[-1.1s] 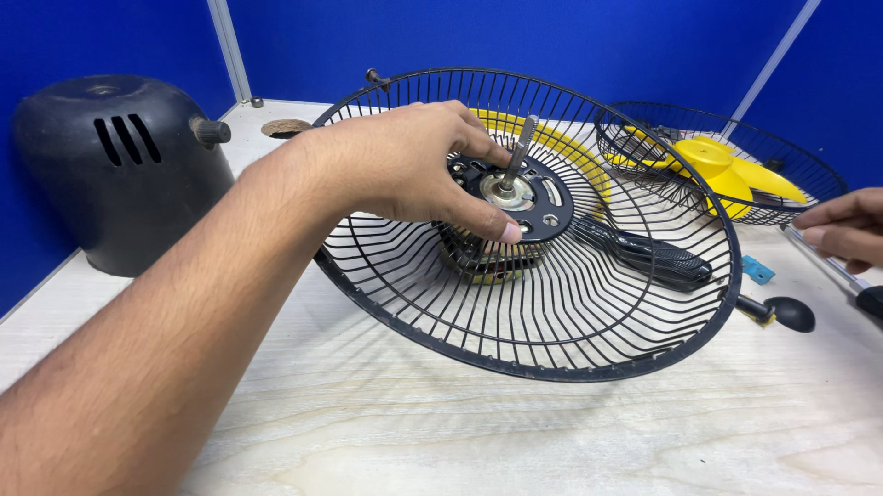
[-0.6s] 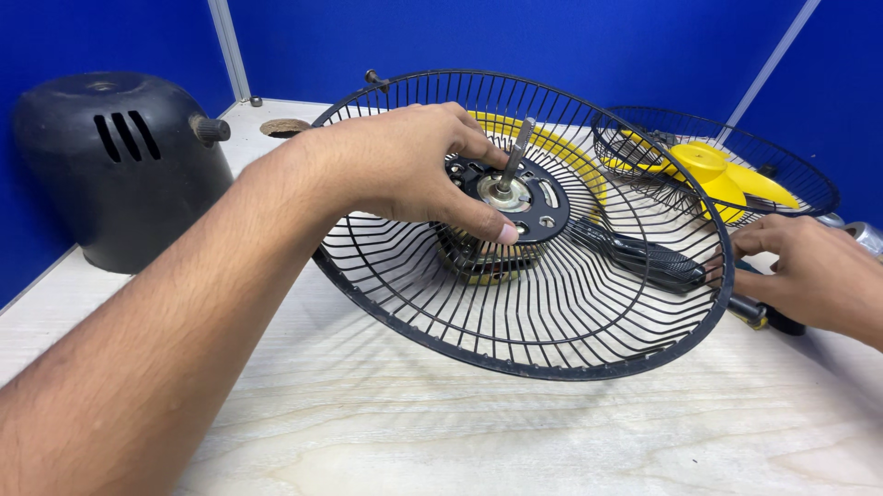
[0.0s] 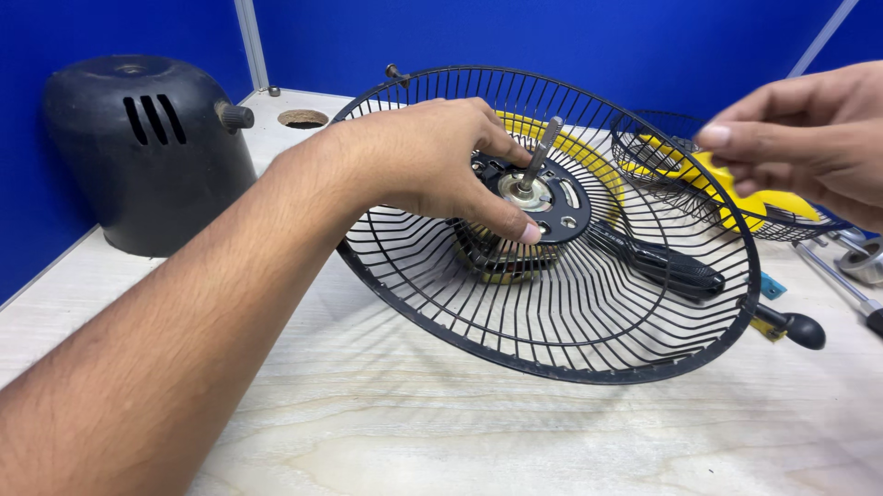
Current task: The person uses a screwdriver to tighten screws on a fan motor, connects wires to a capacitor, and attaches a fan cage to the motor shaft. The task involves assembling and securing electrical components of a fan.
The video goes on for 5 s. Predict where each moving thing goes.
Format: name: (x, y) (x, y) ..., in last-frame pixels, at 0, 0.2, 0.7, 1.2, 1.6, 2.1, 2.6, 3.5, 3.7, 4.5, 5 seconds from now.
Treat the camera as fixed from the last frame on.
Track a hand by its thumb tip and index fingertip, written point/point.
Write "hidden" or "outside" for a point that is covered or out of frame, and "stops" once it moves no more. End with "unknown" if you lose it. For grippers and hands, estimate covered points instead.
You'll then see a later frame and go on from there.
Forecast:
black-handled screwdriver: (637, 254) (637, 254) (637, 254) (637, 254) (637, 254) (637, 254) (637, 254) (637, 254) (638, 238) outside outside
small metal screw: (694, 139) (602, 145) (564, 156) hidden hidden hidden hidden hidden hidden hidden hidden
black wire rear fan cage: (544, 223) (545, 223) (552, 222) (553, 221) (552, 220) (552, 219) (550, 220) (540, 222) (538, 224) (521, 216) (525, 219)
right hand: (735, 133)/(729, 143) (632, 127)/(612, 137) (573, 151)/(575, 150) (563, 159)/(573, 151) (558, 156)/(579, 153) (567, 166)/(571, 154) (566, 172)/(565, 156) (640, 282)/(660, 246) (645, 256)/(658, 234) outside (612, 94)/(620, 120)

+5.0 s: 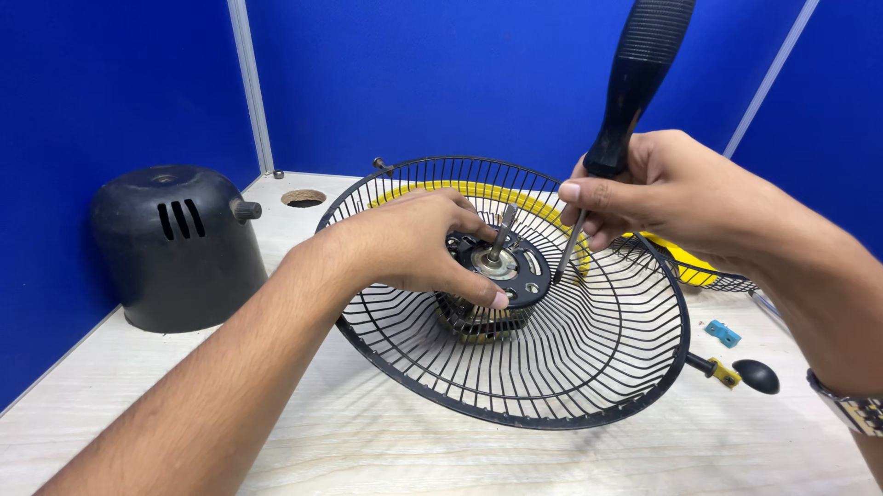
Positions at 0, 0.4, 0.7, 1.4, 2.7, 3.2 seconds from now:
black-handled screwdriver: (614, 135) (604, 121) (634, 104) (633, 104) (625, 74) (626, 95)
black wire rear fan cage: (502, 289) (491, 278) (493, 273) (499, 276) (495, 275) (491, 274)
right hand: (563, 187)/(574, 203) (545, 198)/(546, 208) (565, 152)/(562, 157) (569, 141)/(566, 150) (539, 137)/outside (594, 20)/outside

